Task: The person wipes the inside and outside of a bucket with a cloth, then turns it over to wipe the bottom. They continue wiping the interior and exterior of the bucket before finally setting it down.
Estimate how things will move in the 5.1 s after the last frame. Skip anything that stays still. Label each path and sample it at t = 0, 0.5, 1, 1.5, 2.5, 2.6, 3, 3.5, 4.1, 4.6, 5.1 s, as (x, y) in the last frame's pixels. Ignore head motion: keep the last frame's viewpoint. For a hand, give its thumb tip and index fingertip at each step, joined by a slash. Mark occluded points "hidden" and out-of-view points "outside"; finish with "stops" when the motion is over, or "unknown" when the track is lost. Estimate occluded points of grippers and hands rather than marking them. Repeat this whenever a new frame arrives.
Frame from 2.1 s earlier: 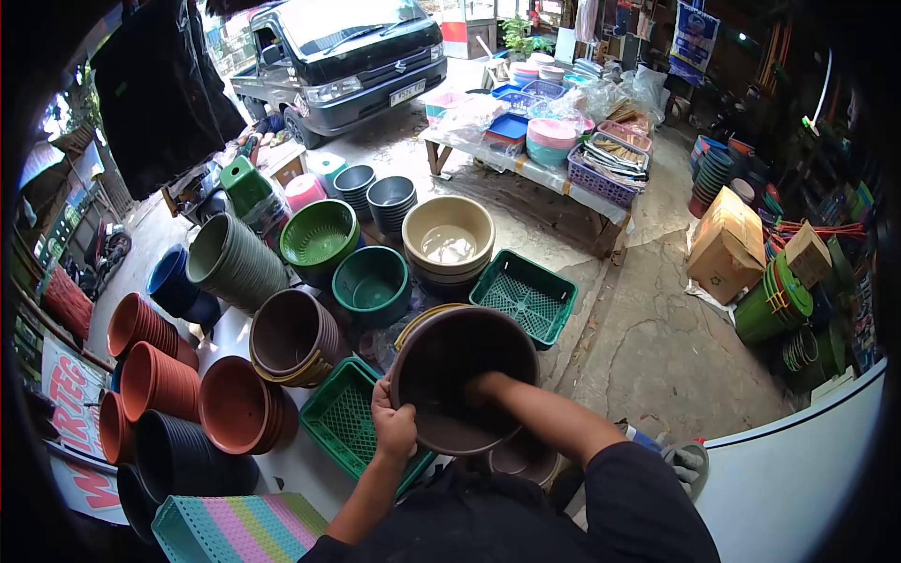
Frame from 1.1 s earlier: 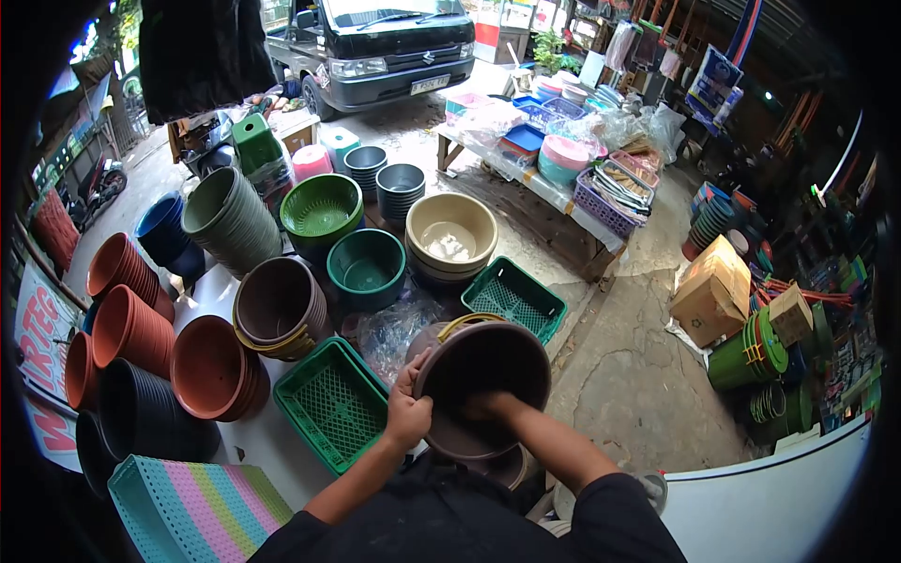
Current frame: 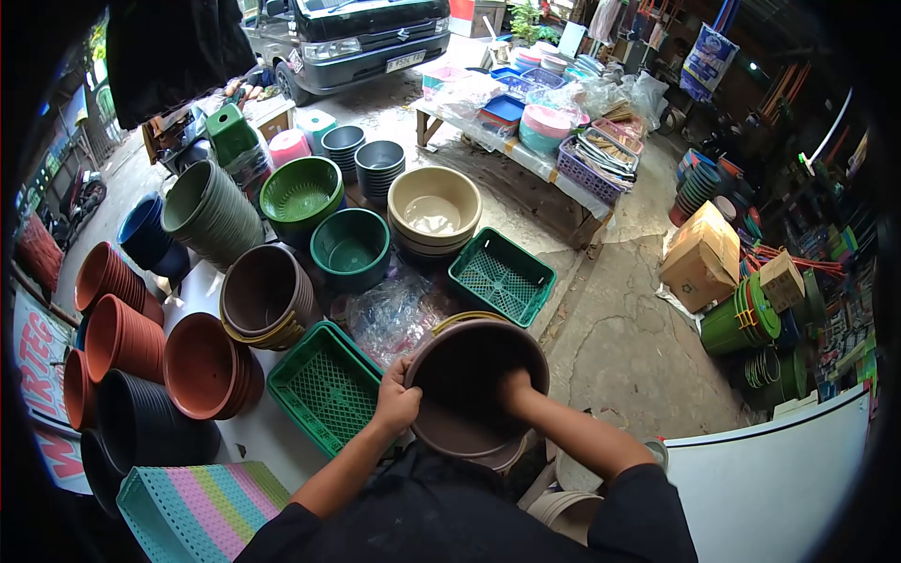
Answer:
brown bucket with yellow handle: (476, 387) (457, 371) (465, 372) (480, 381) (517, 371) (521, 374) (548, 399) (575, 405) (574, 426) (555, 344) (567, 421)
blue cloth: (498, 386) (477, 404) (498, 333) (525, 318) (555, 396) (554, 398) (593, 376) (560, 414) (585, 362) (545, 405) (604, 369)
left hand: (418, 393)/(423, 367) (411, 370)/(404, 358) (419, 382)/(412, 368) (432, 389)/(425, 371) (456, 385)/(446, 345) (489, 423)/(495, 388) (523, 431)/(514, 421) (518, 377)/(518, 406) (533, 410)/(522, 419) (485, 341)/(508, 341) (515, 381)/(519, 388)
right hand: (488, 389)/(488, 380) (457, 423)/(466, 411) (535, 328)/(517, 320) (485, 342)/(516, 304) (561, 408)/(555, 407) (561, 409)/(554, 408) (608, 388)/(601, 374) (540, 464)/(547, 412) (583, 372)/(578, 368) (525, 425)/(545, 396) (610, 371)/(585, 383)

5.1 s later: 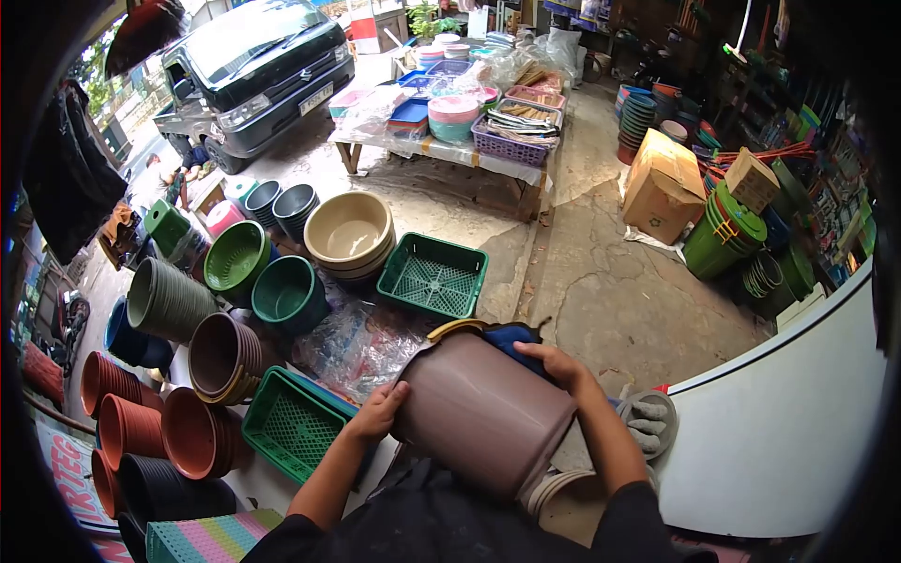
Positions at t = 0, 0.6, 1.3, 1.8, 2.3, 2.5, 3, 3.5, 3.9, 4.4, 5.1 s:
brown bucket with yellow handle: (481, 410) (454, 360) (453, 371) (425, 370) (417, 357) (394, 345) (285, 324) (239, 366) (234, 410) (217, 404) (177, 337)
blue cloth: (515, 343) (510, 384) (487, 340) (516, 359) (483, 411) (524, 401) (391, 383) (280, 363) (231, 343) (223, 337) (205, 311)
left hand: (402, 380)/(420, 386) (382, 364)/(410, 362) (401, 369)/(403, 360) (352, 375)/(371, 367) (333, 373)/(366, 365) (312, 373)/(346, 361) (291, 386)/(285, 375) (273, 422)/(270, 416) (182, 430)/(172, 427) (181, 442)/(175, 433) (151, 384)/(153, 381)
right hand: (519, 344)/(501, 363) (469, 408)/(496, 374) (495, 374)/(486, 336) (510, 388)/(520, 346) (506, 450)/(479, 403) (554, 409)/(532, 388) (387, 395)/(398, 372) (259, 376)/(268, 333) (226, 377)/(219, 335) (215, 362)/(222, 334) (189, 310)/(200, 307)

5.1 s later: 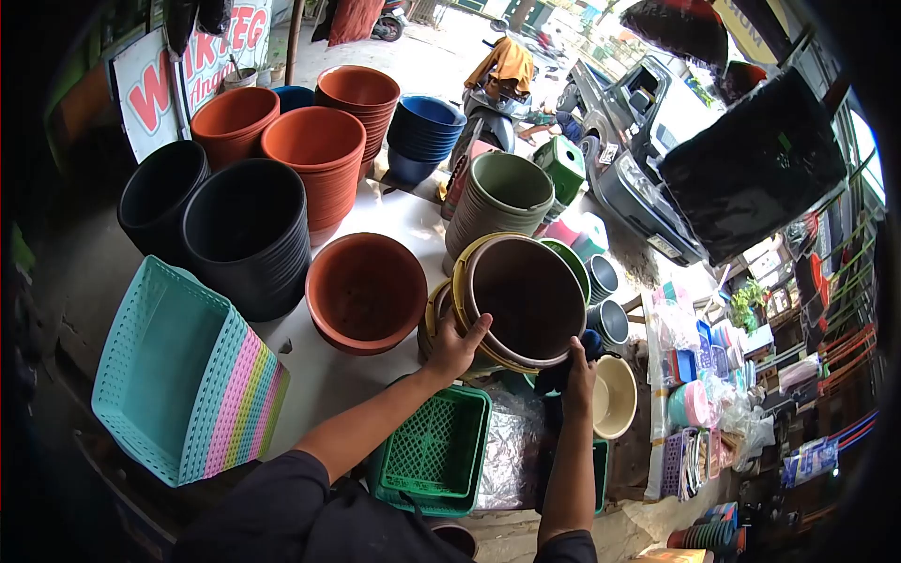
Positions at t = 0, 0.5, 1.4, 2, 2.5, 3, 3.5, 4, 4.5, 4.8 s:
brown bucket with yellow handle: (521, 303) (503, 308) (481, 321) stops
blue cloth: (574, 362) (554, 353) (510, 372) (507, 406) (488, 557) outside outside outside outside outside
left hand: (489, 319)/(480, 304) (472, 322)/(463, 310) (448, 341)/(436, 317) (445, 348)/(435, 323) (484, 485)/(492, 476) (475, 562)/(484, 558) (445, 537)/(455, 523) stops
right hand: (574, 342)/(568, 341) (546, 343)/(546, 343) (502, 360)/(511, 360) (507, 399)/(525, 396) (496, 557)/(488, 557) outside outside outside outside outside

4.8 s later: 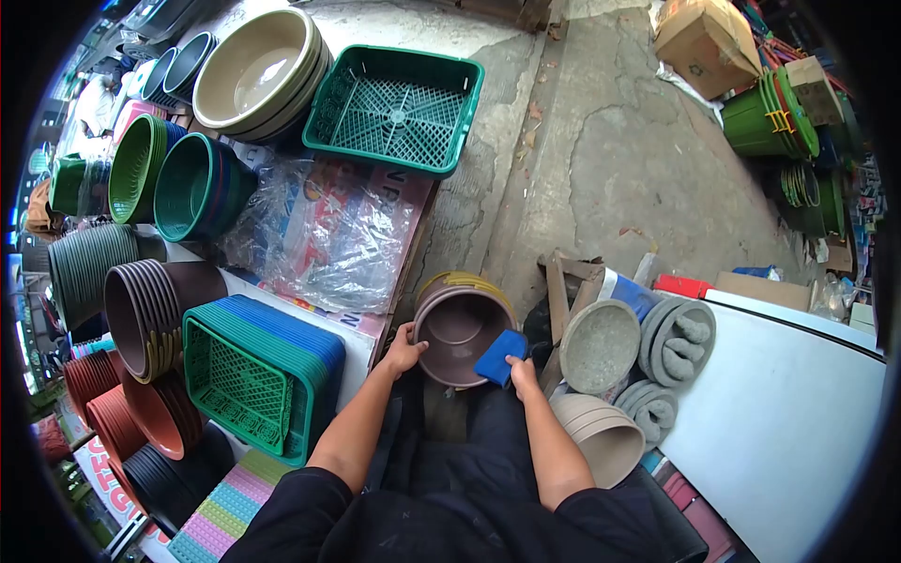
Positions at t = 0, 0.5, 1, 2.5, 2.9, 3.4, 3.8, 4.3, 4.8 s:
blue cloth: (501, 356) (501, 358) (498, 351) (568, 351) hidden hidden hidden hidden hidden
brown bucket with yellow handle: (463, 335) (463, 339) (461, 335) (469, 355) (484, 381) (431, 362) (396, 361) (422, 372) (450, 353)
left hand: (427, 343)/(417, 323) (428, 347)/(415, 327) (418, 340)/(416, 323) (388, 392)/(376, 361) (389, 439)/(365, 413) (327, 427)/(291, 406) (295, 419)/(257, 401) (304, 438)/(257, 355) (343, 432)/(307, 415)
right hand: (506, 357)/(516, 354) (507, 358)/(511, 356) (511, 347)/(505, 346) (566, 362)/(595, 331) (429, 301)/(434, 298) (439, 321)/(440, 305) (425, 338)/(432, 325) (425, 324)/(430, 304) (507, 235)/(471, 207)

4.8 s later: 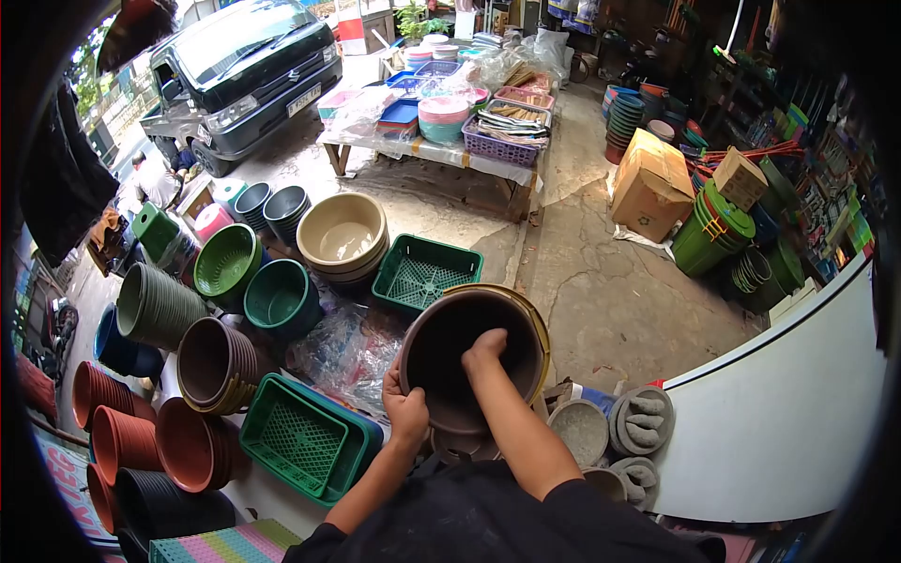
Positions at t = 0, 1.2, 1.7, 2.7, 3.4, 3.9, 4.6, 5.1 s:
blue cloth: hidden (471, 406) (427, 351) (536, 358) (514, 376) (514, 363) (505, 336) (447, 371)
brown bucket with yellow handle: (474, 360) (451, 377) (451, 385) (438, 377) (439, 382) (471, 398) (496, 398) (469, 360)
left hand: (425, 393)/(414, 374) (400, 402)/(389, 380) (388, 385)/(388, 393) (388, 403)/(376, 381) (454, 442)/(448, 402) (431, 394)/(428, 400) (423, 395)/(421, 413) (396, 362)/(414, 372)
right hand: (495, 327)/(479, 320) (457, 428)/(466, 416) (444, 328)/(428, 334) (526, 374)/(529, 370) (488, 396)/(494, 389) (502, 371)/(504, 353) (490, 331)/(488, 353) (423, 410)/(418, 361)

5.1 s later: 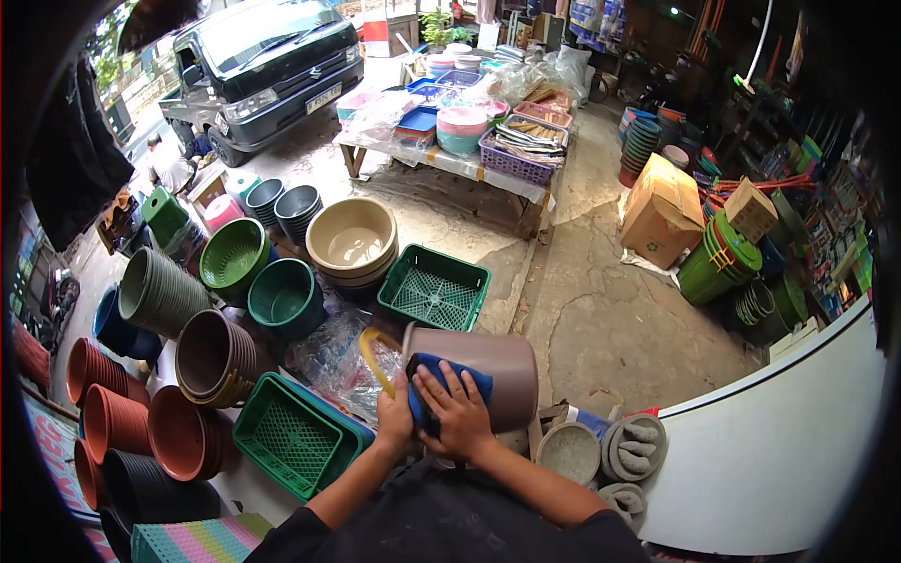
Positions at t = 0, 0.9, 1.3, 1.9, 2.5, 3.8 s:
blue cloth: (448, 390) (496, 347) (455, 385) (564, 353) (522, 361) (511, 392)
brown bucket with yellow handle: (470, 380) (477, 418) (453, 391) (476, 387) (482, 402) (437, 379)
left hand: (398, 376)/(415, 388) (402, 398)/(410, 408) (393, 391)/(404, 393) (389, 387)/(417, 385) (412, 390)/(423, 387) (446, 414)/(437, 423)
right hand: (421, 426)/(420, 378) (490, 356)/(489, 367) (431, 424)/(427, 377) (563, 360)/(538, 356) (514, 397)/(507, 363) (527, 380)/(513, 374)

